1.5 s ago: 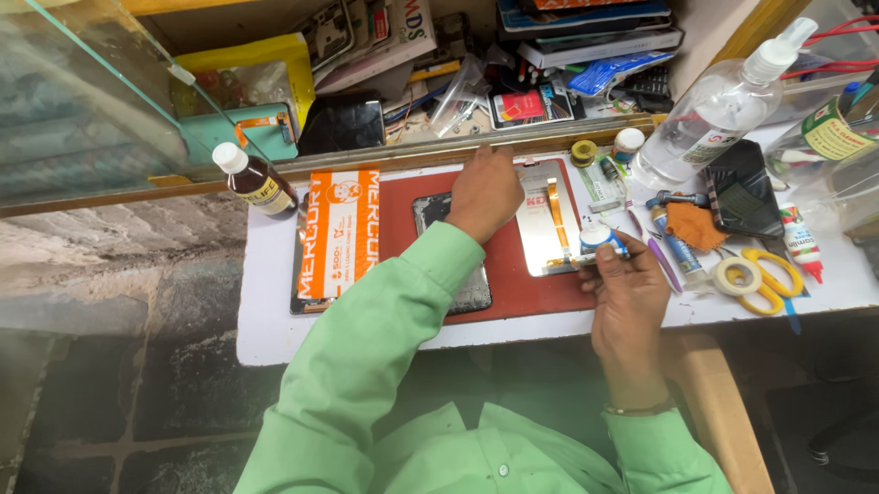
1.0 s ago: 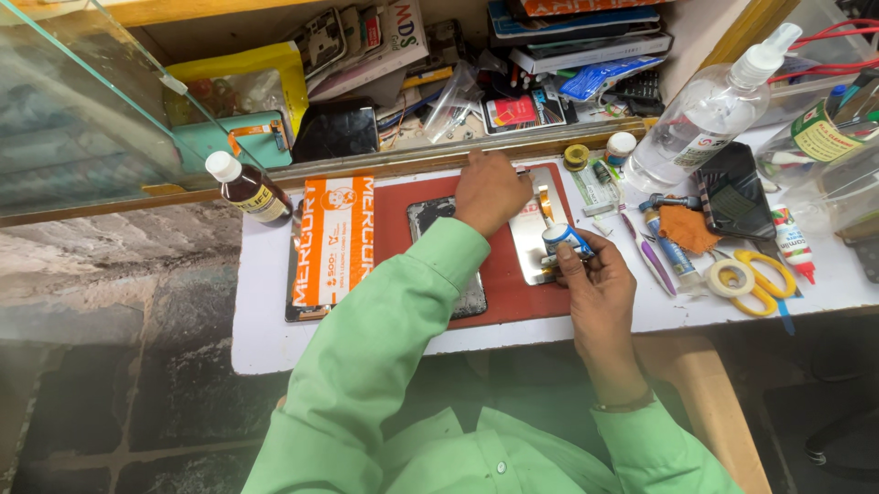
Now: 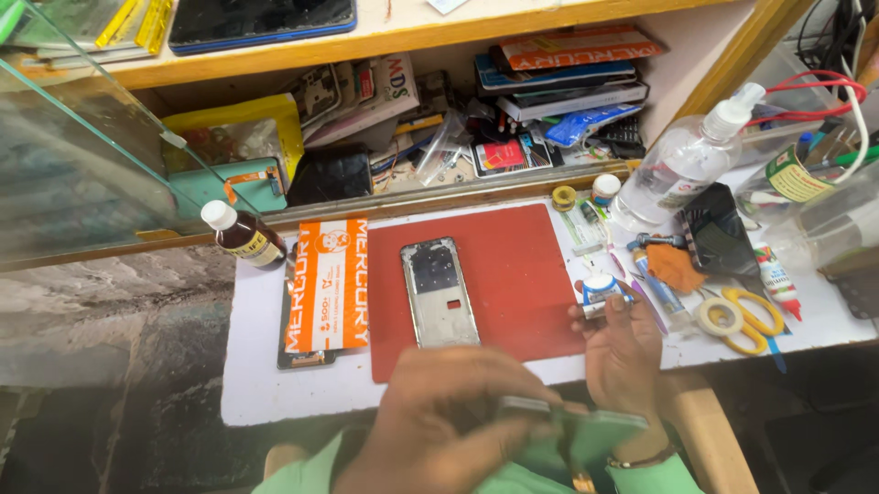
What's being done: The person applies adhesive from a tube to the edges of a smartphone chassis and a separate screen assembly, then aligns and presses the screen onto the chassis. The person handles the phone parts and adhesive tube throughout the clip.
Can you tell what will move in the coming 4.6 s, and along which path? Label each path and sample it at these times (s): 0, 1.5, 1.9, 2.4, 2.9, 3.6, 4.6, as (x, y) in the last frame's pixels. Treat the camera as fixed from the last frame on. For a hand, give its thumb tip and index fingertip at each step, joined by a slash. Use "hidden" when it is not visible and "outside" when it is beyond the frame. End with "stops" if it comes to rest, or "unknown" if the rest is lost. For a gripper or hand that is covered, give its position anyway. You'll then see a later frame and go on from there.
silver-backed phone screen assembly: (566, 439) (515, 240) stops
blue and white adhesive tube: (603, 292) (562, 196) (564, 198) (561, 199) (567, 197) (567, 197) (577, 195)
left hand: (535, 433)/(549, 406) (509, 209)/(507, 195) stops
right hand: (618, 295)/(608, 277) (559, 206)/(573, 177) (563, 208)/(575, 181) (561, 209)/(570, 181) (568, 205)/(578, 179) (570, 205)/(578, 180) (574, 204)/(588, 180)

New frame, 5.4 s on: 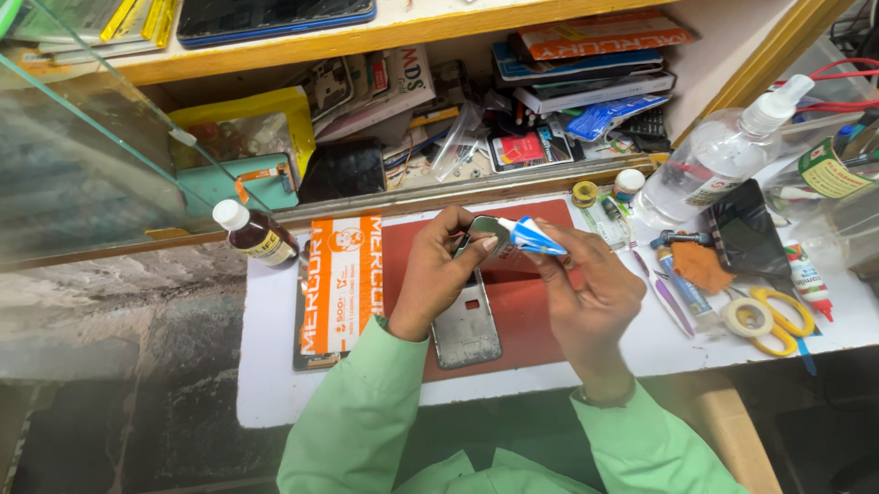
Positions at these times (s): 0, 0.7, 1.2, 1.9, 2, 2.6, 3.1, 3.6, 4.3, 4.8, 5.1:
blue and white adhesive tube: (534, 239) (507, 236) (518, 236) (524, 235) (523, 235) (537, 236) (553, 235) (548, 237) (557, 237) (569, 238) (575, 240)
right hand: (534, 249)/(544, 225) (513, 248)/(519, 222) (522, 245)/(526, 220) (526, 245)/(534, 221) (524, 245)/(532, 221) (537, 244)/(546, 222) (552, 243)/(562, 222) (550, 245)/(558, 223) (558, 245)/(565, 224) (571, 245)/(578, 224) (576, 247)/(584, 227)

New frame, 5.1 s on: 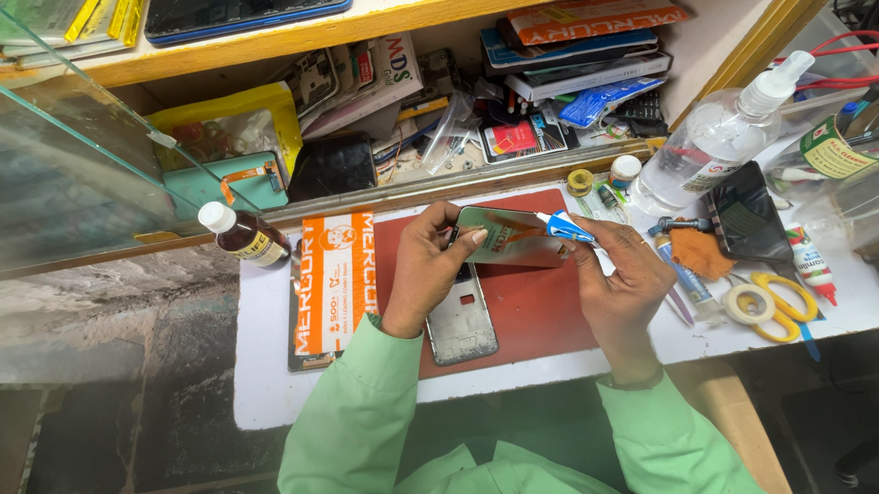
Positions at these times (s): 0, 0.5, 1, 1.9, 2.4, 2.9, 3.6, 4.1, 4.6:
blue and white adhesive tube: (567, 229) (576, 227) (579, 229) (602, 230) (596, 232) (605, 233) (738, 283) (824, 310) (756, 277)
orange cloth: (699, 252) (699, 252) (699, 252) (699, 252) (699, 252) (699, 252) (699, 252) (713, 250) (649, 219)
left hand: (483, 235)/(476, 227) (483, 236)/(476, 228) (483, 235)/(476, 227) (482, 235)/(475, 227) (482, 235)/(475, 228) (481, 236)/(476, 228) (472, 243)/(439, 234) (714, 280)/(701, 256) (618, 205)/(623, 197)
right hand: (569, 236)/(577, 215) (576, 237)/(585, 216) (578, 238)/(589, 217) (600, 239)/(613, 219) (593, 241)/(607, 221) (603, 243)/(616, 224) (766, 300)/(760, 281) (842, 330)/(843, 306) (776, 291)/(778, 271)

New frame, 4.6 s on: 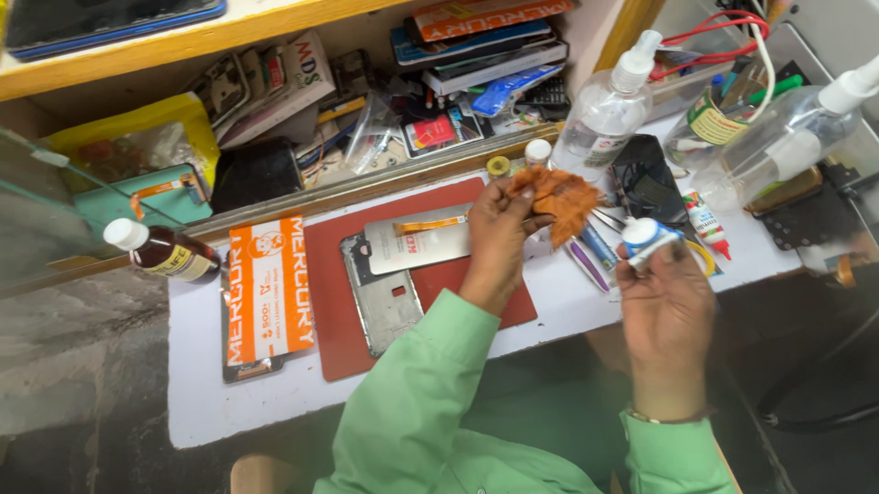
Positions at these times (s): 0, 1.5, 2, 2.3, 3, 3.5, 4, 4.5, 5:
blue and white adhesive tube: (647, 240) (562, 251) (586, 255) (581, 260) (671, 176) (569, 236) (663, 228) (867, 233) outside
orange cloth: (556, 198) (511, 313) (470, 240) (550, 291) (644, 150) (653, 160) stops
nearly empty clear spray bottle: (776, 148) (776, 148) (776, 148) (776, 148) (776, 148) (776, 148) (776, 148) (776, 148) (729, 187)
left hand: (527, 188)/(532, 180) (511, 228)/(507, 246) (448, 205)/(454, 219) (547, 243)/(558, 238) (435, 241)/(397, 214) (434, 243)/(394, 212) (427, 246)/(396, 217) (600, 233)/(613, 190) (648, 185)/(670, 151)
right hand: (664, 251)/(665, 233) (561, 266)/(573, 237) (596, 263)/(594, 249) (593, 269)/(584, 244) (662, 189)/(693, 165) (562, 249)/(581, 227) (647, 236)/(671, 225) outside outside

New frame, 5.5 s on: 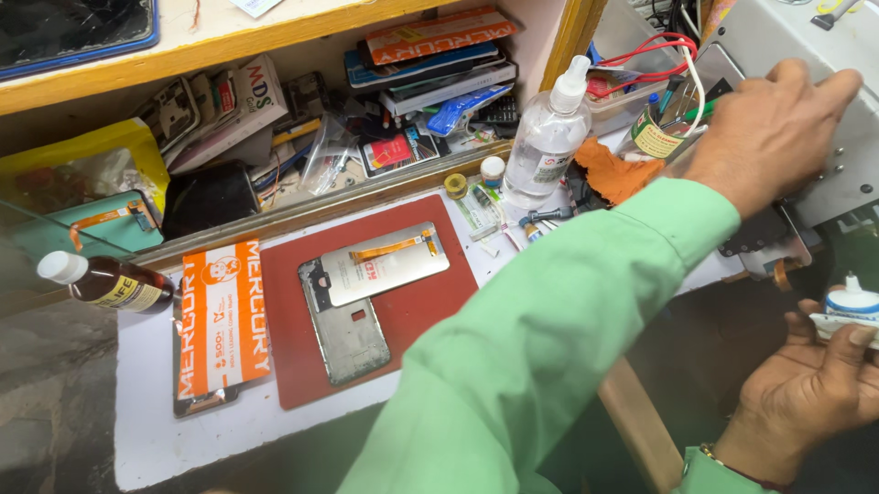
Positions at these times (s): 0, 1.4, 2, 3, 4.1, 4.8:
silver-backed phone screen assembly: (385, 263) (389, 265) (392, 267) (399, 238) stops
blue and white adhesive tube: (850, 309) (463, 257) (470, 256) (428, 203) (421, 197) (424, 196)
nearly empty clear spray bottle: (700, 148) (654, 178) stops
left hand: (821, 106)/(834, 83) (410, 276)/(376, 240) (410, 272)/(383, 225) (416, 214)/(408, 197) stops
right hand: (864, 325)/(851, 305) (459, 272)/(468, 249) (466, 267)/(480, 248) (428, 214)/(432, 187) (424, 206)/(425, 182) (427, 205)/(431, 181)

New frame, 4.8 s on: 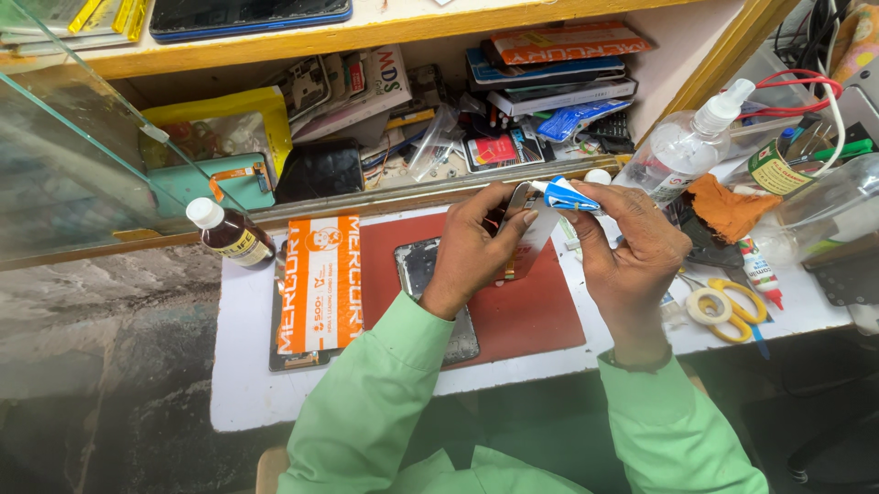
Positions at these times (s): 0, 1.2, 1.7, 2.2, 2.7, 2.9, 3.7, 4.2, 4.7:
blue and white adhesive tube: (567, 196) (566, 205) (581, 203) (572, 202) (594, 200) (591, 201) (570, 202) (596, 200) (597, 201)
right hand: (566, 206)/(580, 183) (565, 213)/(577, 192) (579, 210)/(592, 190) (571, 211)/(586, 190) (589, 207)/(608, 188) (586, 210)/(604, 188) (568, 213)/(583, 191) (590, 210)/(610, 189) (592, 208)/(610, 190)

